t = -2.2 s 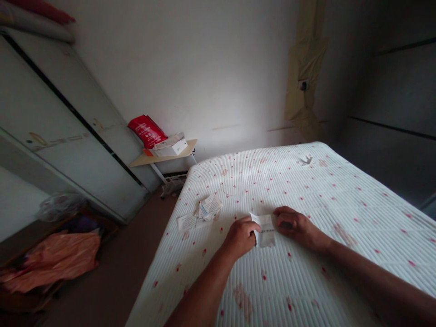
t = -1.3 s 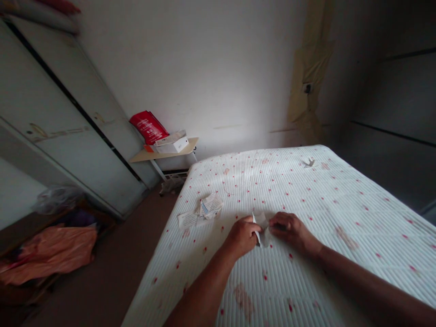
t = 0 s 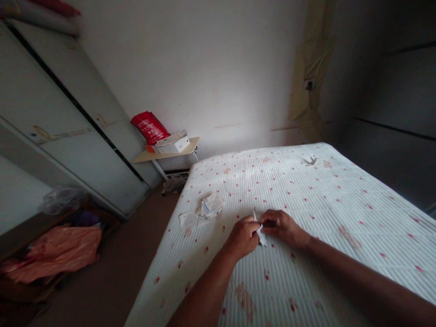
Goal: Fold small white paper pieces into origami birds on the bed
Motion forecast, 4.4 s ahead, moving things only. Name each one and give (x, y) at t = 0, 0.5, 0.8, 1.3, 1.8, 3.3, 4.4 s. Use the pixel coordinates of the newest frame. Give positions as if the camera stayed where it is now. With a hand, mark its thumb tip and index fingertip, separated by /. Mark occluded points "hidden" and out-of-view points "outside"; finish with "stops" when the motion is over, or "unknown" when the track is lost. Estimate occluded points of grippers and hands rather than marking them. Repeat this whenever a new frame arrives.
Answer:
small white printed paper: (260, 231) (261, 232) (261, 232) (261, 234) (262, 236) (256, 220) (255, 224)
left hand: (254, 233)/(257, 240) (253, 233)/(257, 240) (253, 233)/(258, 240) (254, 233)/(259, 241) (254, 235)/(258, 241) (253, 222)/(249, 209) (252, 226)/(251, 228)
right hand: (263, 229)/(261, 229) (263, 231)/(262, 230) (262, 230)/(265, 231) (263, 232)/(264, 230) (265, 230)/(267, 232) (263, 223)/(267, 219) (262, 225)/(266, 230)

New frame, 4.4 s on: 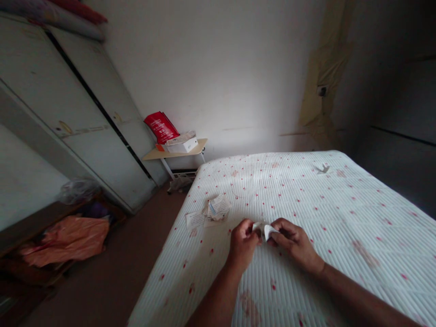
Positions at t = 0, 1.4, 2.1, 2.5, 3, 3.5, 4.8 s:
left hand: (261, 232)/(259, 234) (260, 237)/(262, 241) (263, 232)/(265, 234) (265, 233)/(266, 234) (263, 231)/(264, 234) (263, 228)/(264, 235) (264, 234)/(269, 241)

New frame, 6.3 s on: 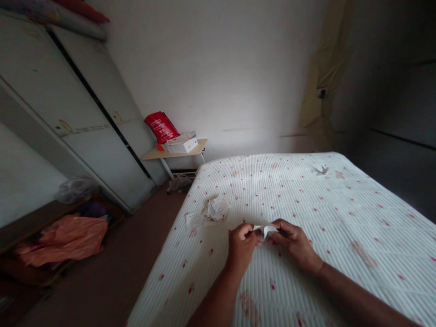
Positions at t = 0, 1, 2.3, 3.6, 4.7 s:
left hand: (260, 231)/(262, 236) (261, 236)/(262, 240) (261, 235)/(257, 242) (268, 240)/(266, 235) (264, 235)/(264, 236)

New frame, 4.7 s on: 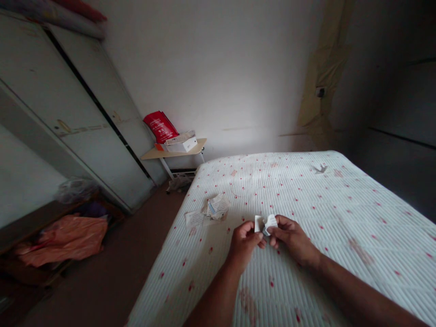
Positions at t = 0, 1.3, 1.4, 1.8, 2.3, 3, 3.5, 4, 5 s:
left hand: (263, 234)/(263, 234) (260, 233)/(258, 231) (261, 234)/(259, 232) (263, 237)/(263, 234) (259, 234)/(261, 238) (261, 236)/(263, 237) (260, 237)/(262, 241) (257, 235)/(260, 241) (254, 233)/(264, 233)
right hand: (268, 228)/(270, 232) (267, 237)/(267, 240) (266, 237)/(267, 241) (267, 233)/(270, 239) (268, 235)/(269, 241) (267, 238)/(269, 242) (267, 238)/(271, 244) (267, 236)/(268, 245) (267, 234)/(259, 232)

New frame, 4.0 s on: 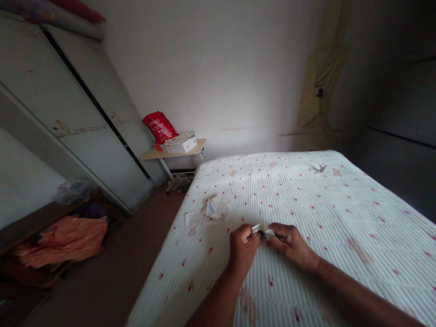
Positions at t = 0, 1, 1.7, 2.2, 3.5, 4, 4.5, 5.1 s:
left hand: (256, 235)/(260, 241) (253, 233)/(263, 233) (256, 230)/(256, 242) (254, 227)/(256, 236) (254, 227)/(258, 234) (254, 226)/(258, 230) (262, 231)/(266, 236) (261, 230)/(266, 233)
right hand: (266, 236)/(267, 245) (266, 234)/(259, 232) (266, 229)/(268, 241) (264, 231)/(265, 237) (269, 230)/(269, 232) (270, 231)/(270, 232) (269, 231)/(269, 233) (267, 231)/(265, 231)

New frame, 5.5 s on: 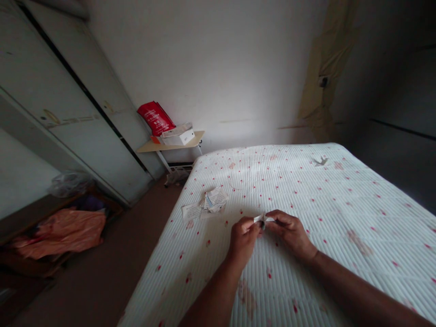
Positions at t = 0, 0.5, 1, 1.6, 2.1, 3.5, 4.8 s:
left hand: (261, 223)/(265, 228) (255, 222)/(256, 232) (254, 224)/(255, 232) (259, 223)/(258, 229) (260, 225)/(261, 232) (257, 227)/(263, 234) (260, 222)/(263, 228)

